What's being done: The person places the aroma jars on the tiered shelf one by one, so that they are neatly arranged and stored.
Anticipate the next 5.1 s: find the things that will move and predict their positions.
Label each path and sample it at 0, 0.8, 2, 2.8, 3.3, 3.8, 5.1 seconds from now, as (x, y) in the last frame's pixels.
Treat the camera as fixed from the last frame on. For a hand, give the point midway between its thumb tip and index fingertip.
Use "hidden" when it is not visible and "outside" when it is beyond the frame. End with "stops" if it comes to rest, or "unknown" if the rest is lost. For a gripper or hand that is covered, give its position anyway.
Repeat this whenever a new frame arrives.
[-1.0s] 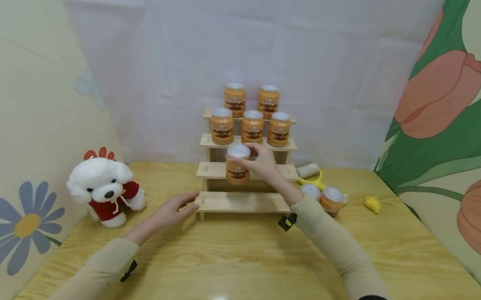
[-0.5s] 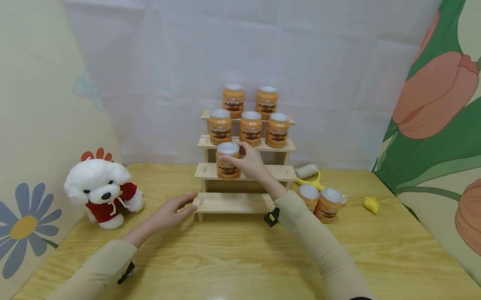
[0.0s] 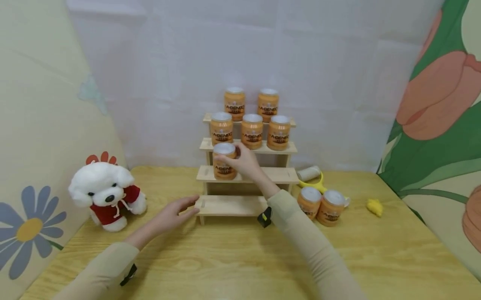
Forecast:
right hand: (208, 152) (205, 151) (223, 160) (258, 165) (280, 169) (297, 181) (312, 199)

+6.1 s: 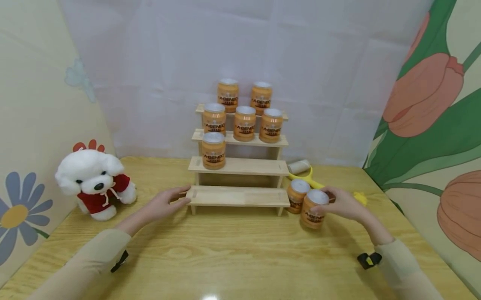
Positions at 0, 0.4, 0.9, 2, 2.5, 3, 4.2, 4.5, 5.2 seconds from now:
orange aroma jar: (314, 209) (302, 196) (286, 170) (259, 154) stops
orange aroma jar: (271, 126) (271, 126) (271, 126) (271, 126) (271, 126) (271, 126) (272, 127) (278, 129) (285, 148)
right hand: (298, 200) (286, 187) (270, 161) (245, 145) (244, 145) (253, 136) (259, 116) (263, 119) (270, 138)

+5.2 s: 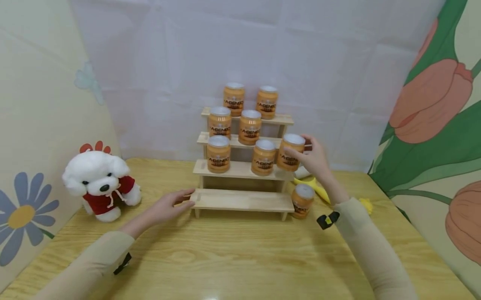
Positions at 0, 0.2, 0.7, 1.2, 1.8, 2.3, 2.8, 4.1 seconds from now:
orange aroma jar: (290, 152) (285, 160) (261, 175) (239, 185) (220, 192) (215, 189) stops
right hand: (276, 141) (270, 149) (247, 164) (225, 176) (205, 182) (200, 179) (213, 156) (243, 119)

